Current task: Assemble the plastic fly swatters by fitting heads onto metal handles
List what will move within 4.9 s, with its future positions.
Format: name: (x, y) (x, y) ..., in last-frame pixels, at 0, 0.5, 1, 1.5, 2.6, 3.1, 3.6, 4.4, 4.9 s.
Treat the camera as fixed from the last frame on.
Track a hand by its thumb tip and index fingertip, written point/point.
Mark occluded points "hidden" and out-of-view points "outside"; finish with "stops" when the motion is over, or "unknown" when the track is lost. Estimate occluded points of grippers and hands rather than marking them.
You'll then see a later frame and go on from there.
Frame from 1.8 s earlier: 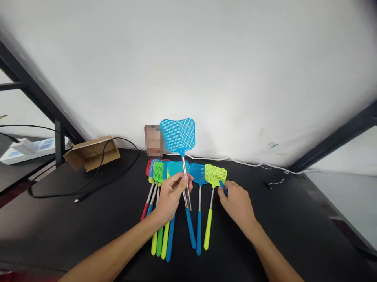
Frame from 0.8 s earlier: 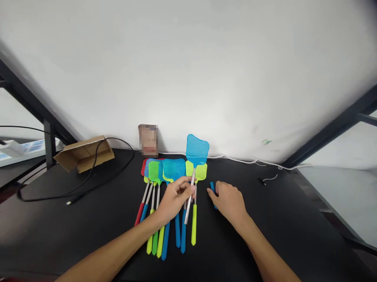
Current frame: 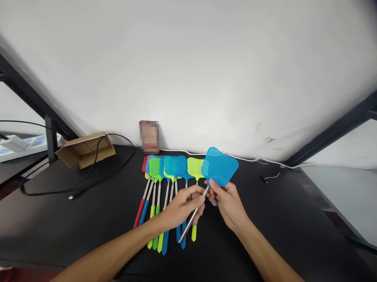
blue mesh swatter head: (219, 166) (223, 167) (228, 165) (216, 180) stops
metal handle rod: (194, 214) (185, 219) (183, 214) (183, 213) (190, 192) (188, 192) (186, 186) (188, 185) (180, 192)
left hand: (206, 197)/(209, 203) (202, 192)/(200, 206) (194, 182)/(195, 191) (192, 181)/(194, 189) (178, 168)/(180, 171) (172, 164)/(173, 167) (163, 159)/(165, 162) (183, 173)/(189, 179) (185, 174)/(190, 176)
right hand: (209, 181)/(207, 188) (221, 174)/(220, 186) (227, 171)/(234, 182) (220, 186)/(235, 200) (193, 199)/(195, 212) (194, 204)/(200, 218) (197, 198)/(201, 210) (192, 199)/(194, 211) (202, 194)/(210, 199)

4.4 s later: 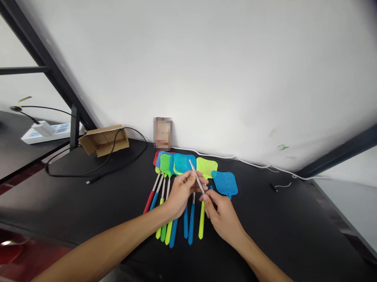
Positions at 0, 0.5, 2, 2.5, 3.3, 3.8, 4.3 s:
metal handle rod: (199, 182) (191, 188) (186, 170) (189, 171) (198, 176) stops
blue handle grip: (211, 189) (211, 193) (215, 194) (216, 195) (216, 193) (215, 193) (217, 196)
left hand: (196, 170)/(201, 176) (198, 171)/(201, 173) (181, 159)/(182, 164) (185, 160)/(184, 166) (198, 172)/(199, 175) (193, 166)/(193, 169) (197, 170)/(197, 175)
right hand: (203, 196)/(203, 208) (210, 193)/(218, 199) (213, 194)/(208, 187) stops

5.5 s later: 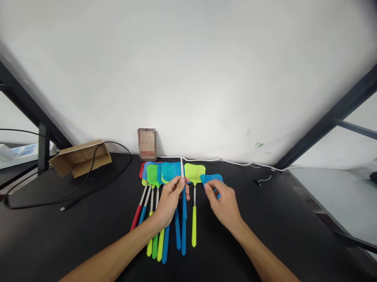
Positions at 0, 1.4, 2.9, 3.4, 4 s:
blue mesh swatter head: (211, 179) (227, 166) (227, 170) (224, 173) (205, 154)
metal handle rod: (183, 177) (202, 194) (199, 197) (200, 197) (196, 183)
blue handle grip: (184, 205) (174, 227) (173, 223) (179, 222) (185, 222)
left hand: (186, 179)/(192, 183) (202, 200)/(202, 206) (199, 198)/(205, 210) (203, 201)/(192, 220) (199, 191)/(200, 202)
right hand: (206, 186)/(206, 191) (222, 176)/(222, 180) (219, 182)/(222, 188) (216, 182)/(225, 189) (204, 187)/(202, 193)

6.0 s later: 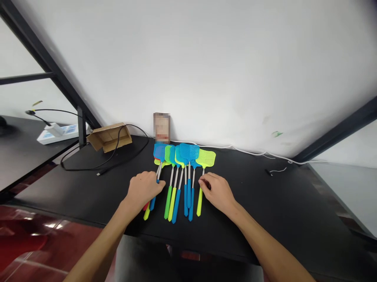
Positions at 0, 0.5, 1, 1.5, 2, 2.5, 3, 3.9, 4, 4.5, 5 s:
blue mesh swatter head: (189, 152) (186, 151) (169, 152) (166, 151) stops
metal handle rod: (189, 172) (184, 170) (176, 170) (166, 170) stops
blue handle grip: (189, 193) (183, 193) (175, 188) (166, 183) stops
blue mesh swatter head: (161, 152) (133, 148) (194, 133) (212, 147) (201, 148) (185, 137) (206, 123) (174, 129) (172, 132) (163, 132) (135, 124)
metal handle rod: (159, 172) (130, 172) (187, 159) (209, 164) (204, 167) (197, 163) (212, 149) (192, 157) (192, 156) (193, 156) (177, 142)
blue handle grip: (153, 201) (128, 205) (184, 197) (208, 191) (207, 193) (205, 185) (215, 170) (202, 173) (202, 172) (205, 171) (220, 172)
red fly swatter: (146, 205) (136, 171) (193, 160) (205, 176) (198, 179) (184, 171) stops
yellow-green fly swatter: (148, 210) (131, 185) (185, 173) (202, 184) (198, 186) (190, 186) stops
yellow-green fly swatter: (201, 186) (194, 185) (176, 185) (175, 182) stops
bunch of blue and green fly swatters: (178, 183) (175, 182) (159, 182) (161, 180) stops
left hand: (159, 180)/(153, 187) (136, 182)/(128, 194) (189, 170)/(186, 177) (207, 176)/(207, 177) (197, 170)/(199, 168) (200, 161)/(201, 165) (205, 186)/(202, 187) (197, 162)/(198, 164) (196, 161)/(198, 163) (192, 155)/(194, 157) (173, 141)/(176, 145)
right hand: (202, 180)/(200, 184) (190, 189)/(186, 182) (186, 182)/(178, 179) (204, 170)/(203, 171) (202, 172)/(202, 178) (202, 173)/(197, 179) (217, 164)/(212, 169) (202, 175)/(199, 182) (203, 175)/(199, 180) (207, 177)/(203, 172) (223, 175)/(223, 179)

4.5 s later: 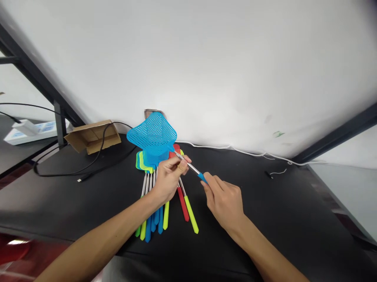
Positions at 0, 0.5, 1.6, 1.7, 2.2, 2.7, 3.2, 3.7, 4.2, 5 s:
blue mesh swatter head: (153, 135) (114, 125) (224, 165) (226, 167) (233, 161) (225, 162) (206, 178) (206, 178) (206, 172) (205, 175)
metal handle rod: (189, 164) (169, 148) (199, 183) (196, 188) (186, 208) (189, 196) (192, 196) (209, 201) (222, 195) (222, 193)
blue handle grip: (203, 179) (219, 176) (235, 186) (235, 186) (235, 186) (235, 186) (235, 186) (235, 186) (235, 186) (226, 177)
left hand: (188, 160)/(190, 163) (166, 144)/(169, 149) (208, 183)/(203, 193) (208, 185)/(203, 196) (210, 189)/(207, 196) (195, 171)/(199, 172) (199, 182)/(197, 164) (198, 178)/(199, 169) (208, 196)/(212, 188) (207, 192)/(207, 192)
right hand: (205, 184)/(200, 178) (222, 180)/(222, 184) (207, 177)/(206, 179) (212, 173)/(209, 180) (233, 163)/(227, 169) (221, 172)/(235, 181) (223, 173)/(231, 177) (206, 190)/(217, 198) (220, 183)/(225, 191) (229, 178)/(234, 182)

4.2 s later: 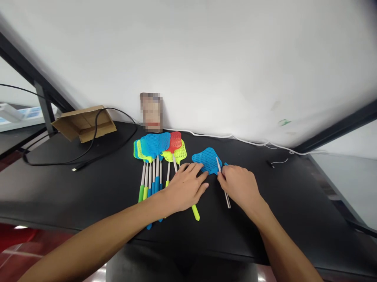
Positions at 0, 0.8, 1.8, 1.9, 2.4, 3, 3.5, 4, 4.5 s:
metal handle rod: (224, 184) (223, 182) (217, 178) (208, 165) (189, 169) (195, 184) (189, 173) (178, 152) (178, 152)
blue handle grip: (227, 164) (228, 165) (242, 150) (246, 146) (249, 149) (234, 156) (242, 152) (214, 176) (216, 173)
left hand: (209, 185)/(213, 177) (208, 181)/(208, 181) (220, 170)/(216, 176) (217, 167)/(212, 171) (199, 156)/(202, 162) (211, 176)/(217, 181) (195, 155)/(199, 161) (171, 139)/(171, 146) (171, 139)/(171, 147)
right hand: (221, 172)/(225, 180) (230, 167)/(235, 170) (246, 147)/(243, 149) (250, 145)/(245, 146) (250, 145)/(242, 148) (235, 153)/(228, 156) (239, 153)/(237, 152) (207, 177)/(210, 175) (212, 173)/(208, 169)

